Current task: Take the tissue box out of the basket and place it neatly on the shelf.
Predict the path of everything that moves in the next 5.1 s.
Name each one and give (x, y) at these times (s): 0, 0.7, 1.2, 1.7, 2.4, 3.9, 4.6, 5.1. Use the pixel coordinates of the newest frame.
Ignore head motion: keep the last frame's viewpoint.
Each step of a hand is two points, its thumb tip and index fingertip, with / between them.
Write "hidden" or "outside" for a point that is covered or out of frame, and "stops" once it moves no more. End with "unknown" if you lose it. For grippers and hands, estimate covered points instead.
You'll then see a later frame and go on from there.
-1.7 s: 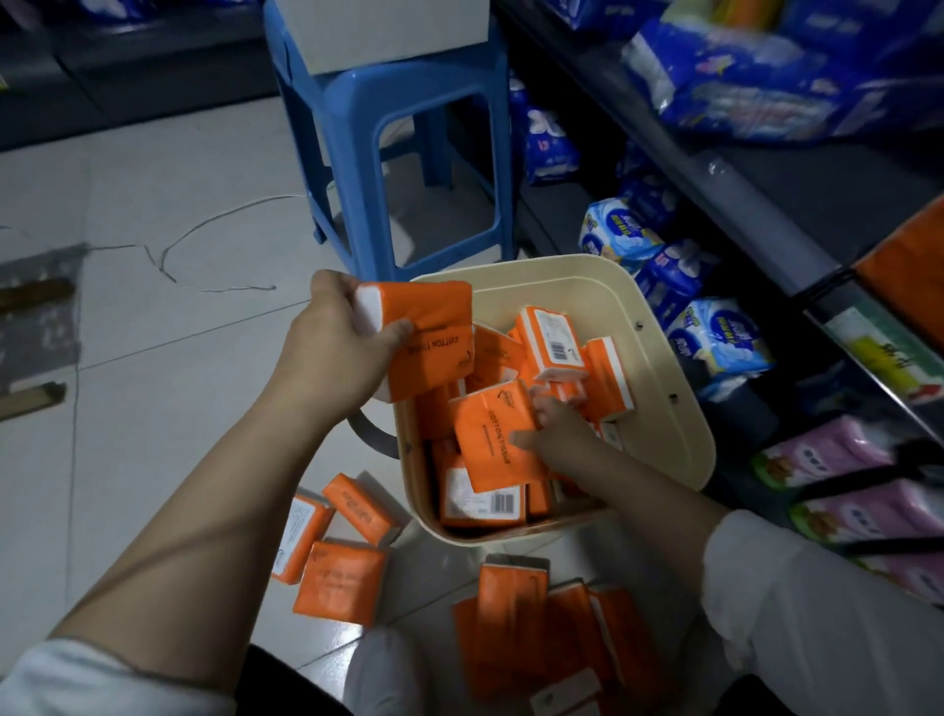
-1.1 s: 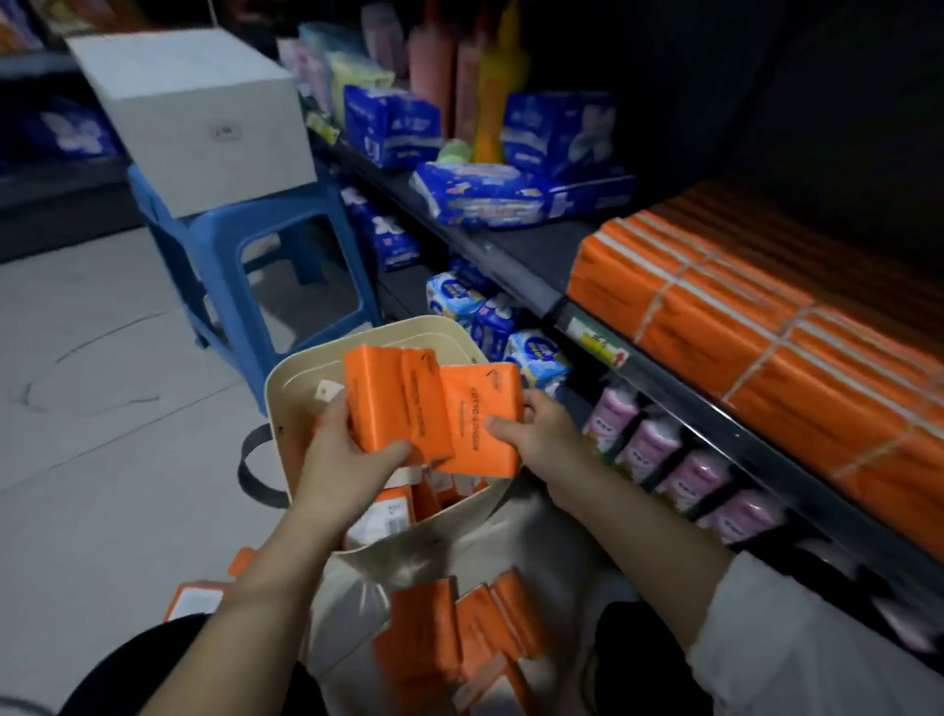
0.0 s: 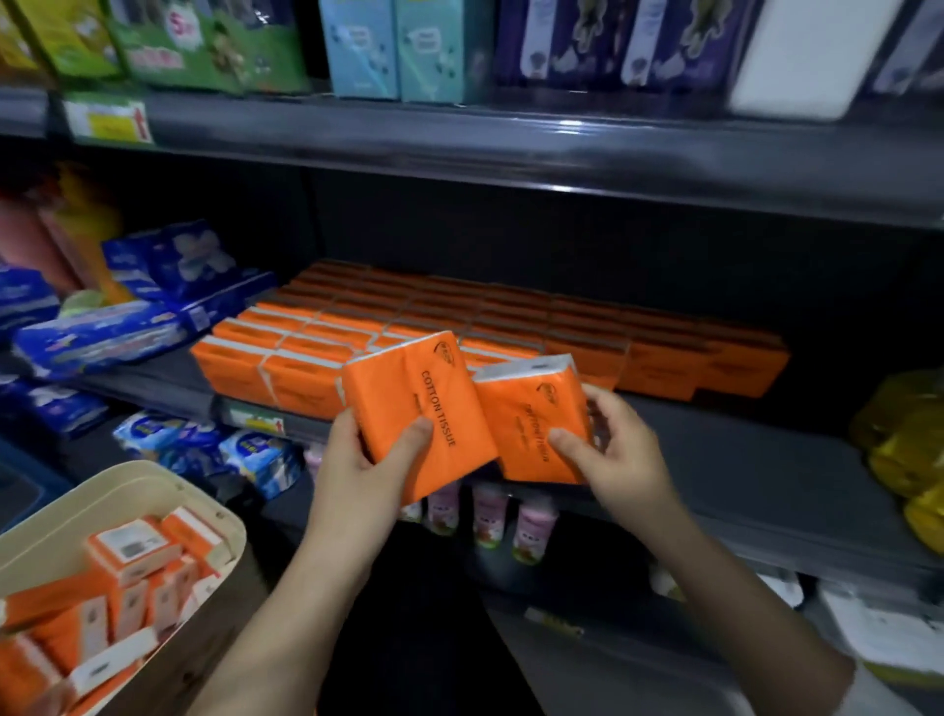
orange tissue pack: (422, 413) (483, 422) (494, 425) (546, 430) (569, 400) hidden hidden hidden
orange tissue pack: (534, 419) (567, 378) (570, 377) (578, 364) stops
left hand: (435, 417)/(408, 403) (480, 430)/(472, 418) (492, 432)/(481, 416) (532, 449)/(514, 426) (500, 476)/(500, 413) outside outside outside
right hand: (546, 430)/(557, 387) (576, 371)/(569, 347) (572, 370)/(582, 338) (568, 451)/(572, 414) (594, 399)/(586, 368) (246, 480)/(242, 450) (64, 552)/(64, 519) (14, 622)/(19, 572)

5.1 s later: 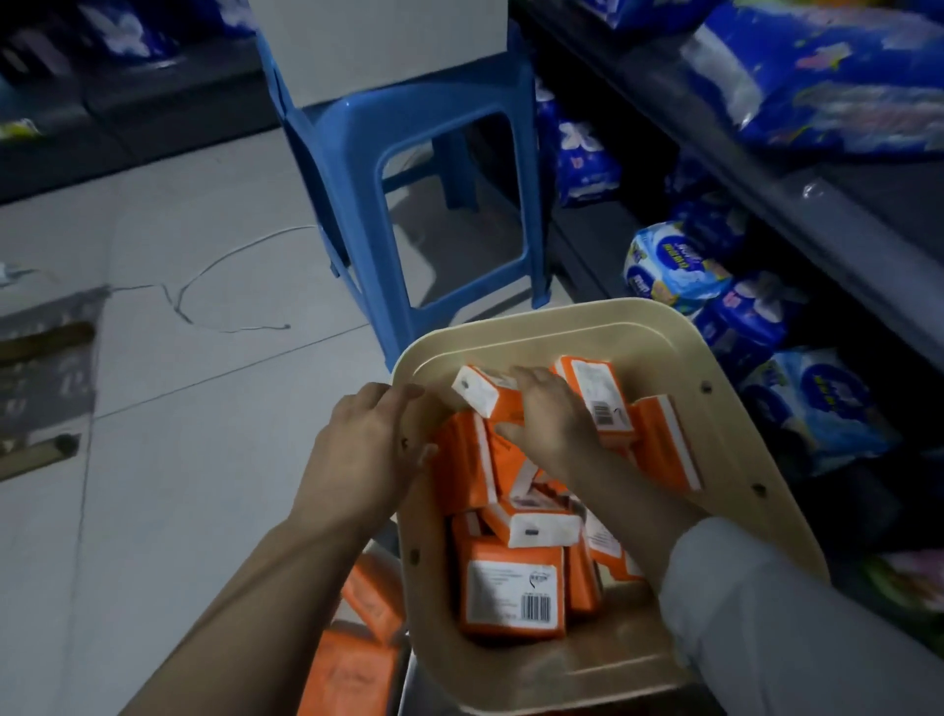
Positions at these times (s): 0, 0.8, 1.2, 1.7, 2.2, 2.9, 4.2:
orange tissue pack: (494, 396) (479, 368) (460, 389) (457, 385) hidden hidden hidden
orange tissue pack: (596, 399) (596, 399) (583, 396) (613, 388) outside hidden hidden
left hand: (435, 434)/(423, 377) (476, 371)/(438, 344) (457, 374)/(408, 356) (445, 344)/(392, 351) outside/(744, 648) unknown
right hand: (494, 420)/(512, 362) (549, 362)/(546, 334) (575, 435)/(593, 381) (666, 404)/(672, 405) outside unknown

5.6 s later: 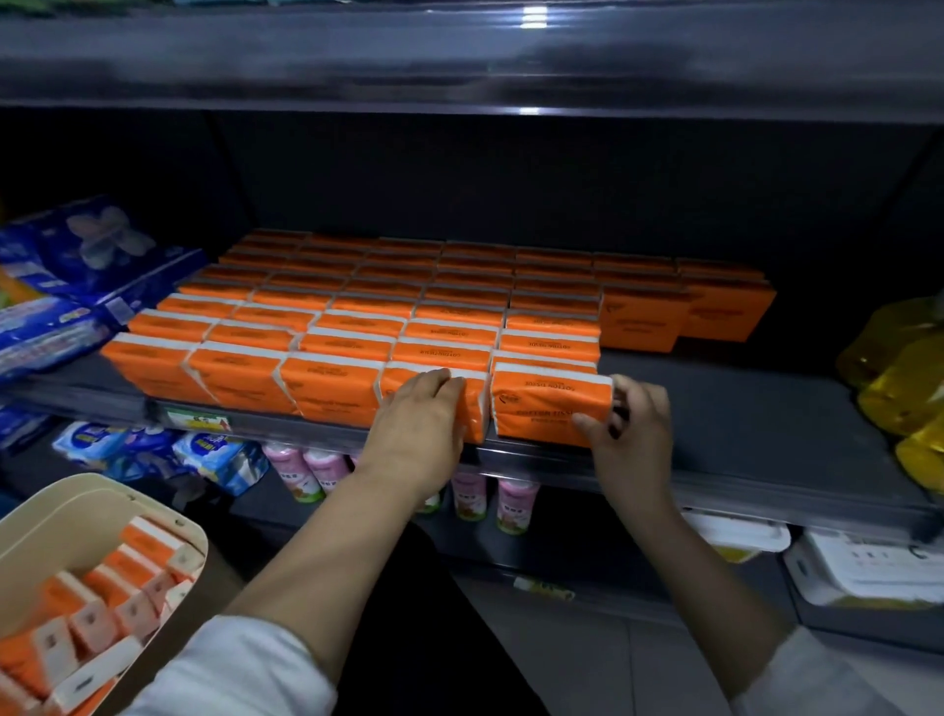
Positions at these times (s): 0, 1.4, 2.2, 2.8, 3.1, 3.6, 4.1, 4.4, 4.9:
orange tissue pack: (550, 406) (531, 415) hidden hidden hidden hidden hidden hidden hidden
orange tissue pack: (73, 687) (73, 687) (73, 687) (69, 691) (100, 700) outside outside outside outside
orange tissue pack: (20, 657) (20, 657) (20, 657) (20, 657) (20, 657) (20, 657) (11, 662) (33, 661) (27, 592)
left hand: (461, 418)/(460, 363) (389, 422)/(397, 384) outside outside outside outside outside outside outside
right hand: (574, 413)/(597, 378) (545, 431)/(554, 391) (81, 551)/(84, 500) (21, 686)/(13, 646) outside/(50, 693) outside outside/(16, 607) (43, 649)/(53, 604) (40, 587)/(47, 561)

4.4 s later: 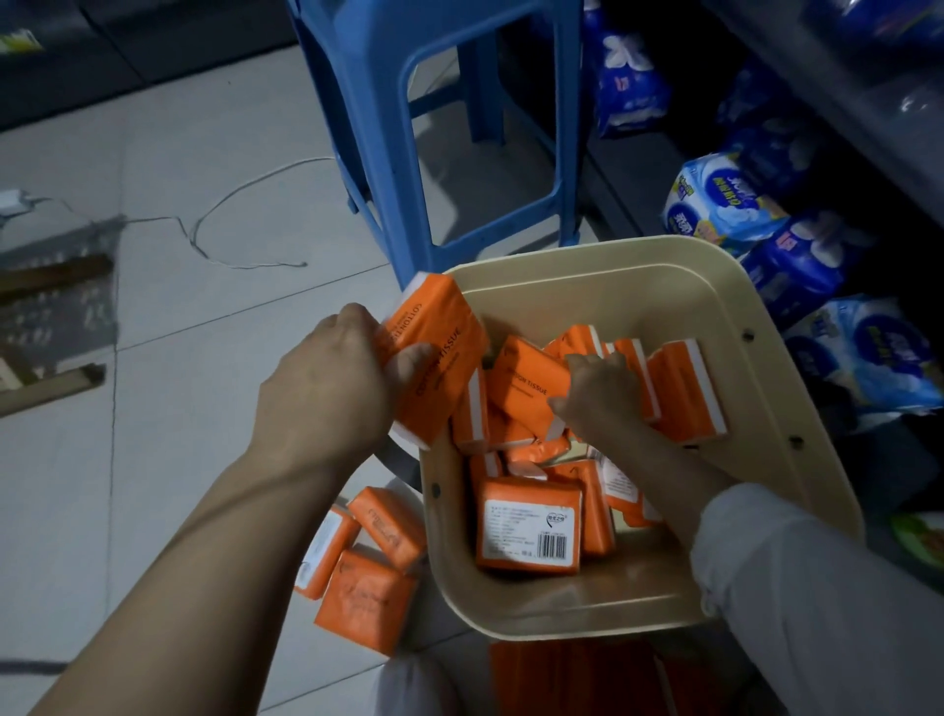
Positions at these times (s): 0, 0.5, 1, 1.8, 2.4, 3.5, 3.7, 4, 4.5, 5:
orange tissue pack: (431, 359) (510, 368) outside hidden hidden hidden hidden hidden hidden hidden
orange tissue pack: (528, 387) (618, 365) outside hidden hidden hidden hidden hidden hidden hidden
left hand: (432, 338)/(375, 337) (506, 333)/(448, 320) (840, 554)/(767, 556) unknown
right hand: (547, 393)/(570, 353) (642, 383)/(650, 346) outside unknown

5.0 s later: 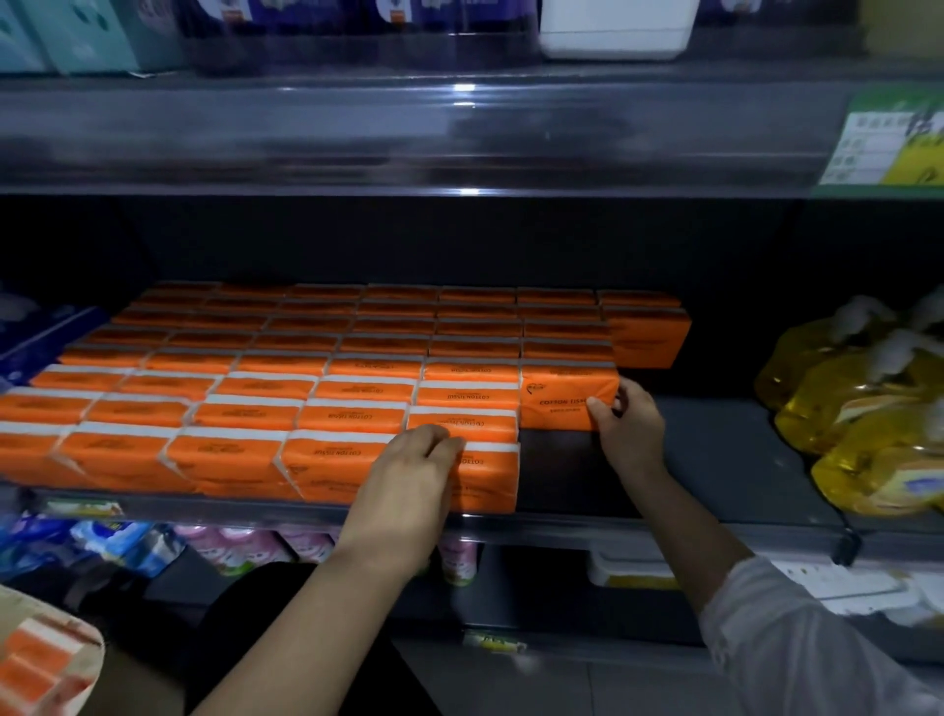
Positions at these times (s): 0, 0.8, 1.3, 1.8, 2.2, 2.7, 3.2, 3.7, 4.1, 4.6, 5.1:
orange tissue pack: hidden hidden (49, 651) (49, 651) (37, 650) outside outside outside outside outside outside
left hand: (430, 498)/(455, 444) outside outside outside outside outside outside outside outside outside outside
right hand: (595, 398)/(608, 378) (206, 555)/(206, 513) outside outside outside/(8, 669) outside outside outside outside outside (86, 654)/(70, 614)

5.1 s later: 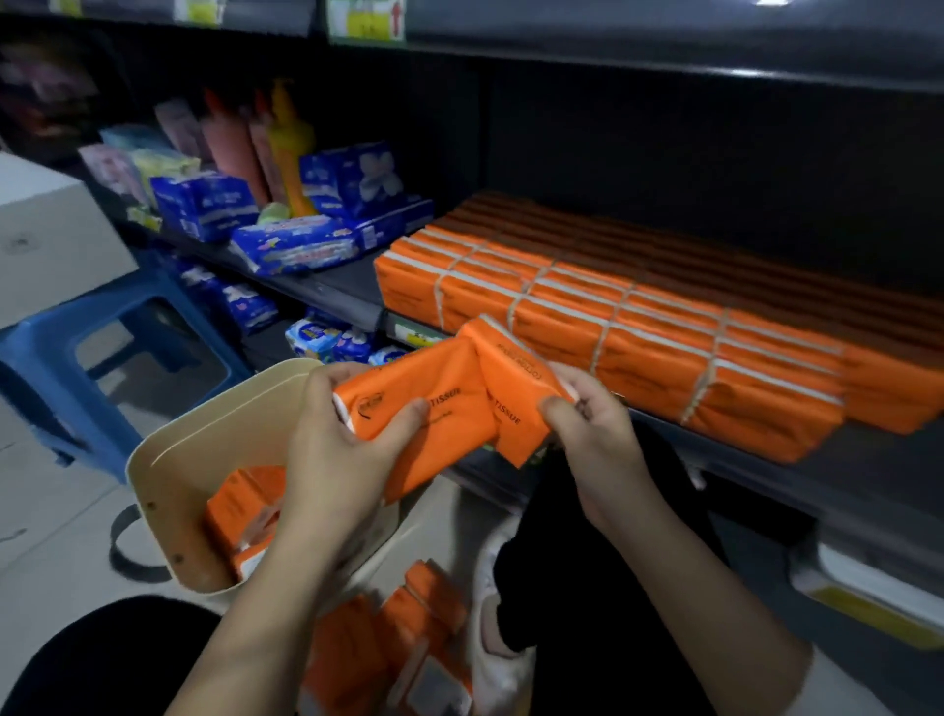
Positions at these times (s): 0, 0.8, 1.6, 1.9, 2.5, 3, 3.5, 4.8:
orange tissue pack: (417, 415) (752, 417) (744, 417) (775, 419) (934, 463) (861, 438) (869, 439) hidden
orange tissue pack: (516, 387) outside (936, 394) outside outside outside outside hidden
left hand: (421, 402)/(373, 370) (805, 407)/(762, 349) (784, 395)/(749, 352) (815, 401)/(782, 354) (792, 430)/(796, 371) (771, 430)/(784, 373) (780, 425)/(800, 363) (216, 466)/(214, 434)
right hand: (532, 396)/(528, 367) outside (914, 410)/outside outside outside (907, 450)/(937, 430) (915, 451)/outside (368, 389)/(376, 359)

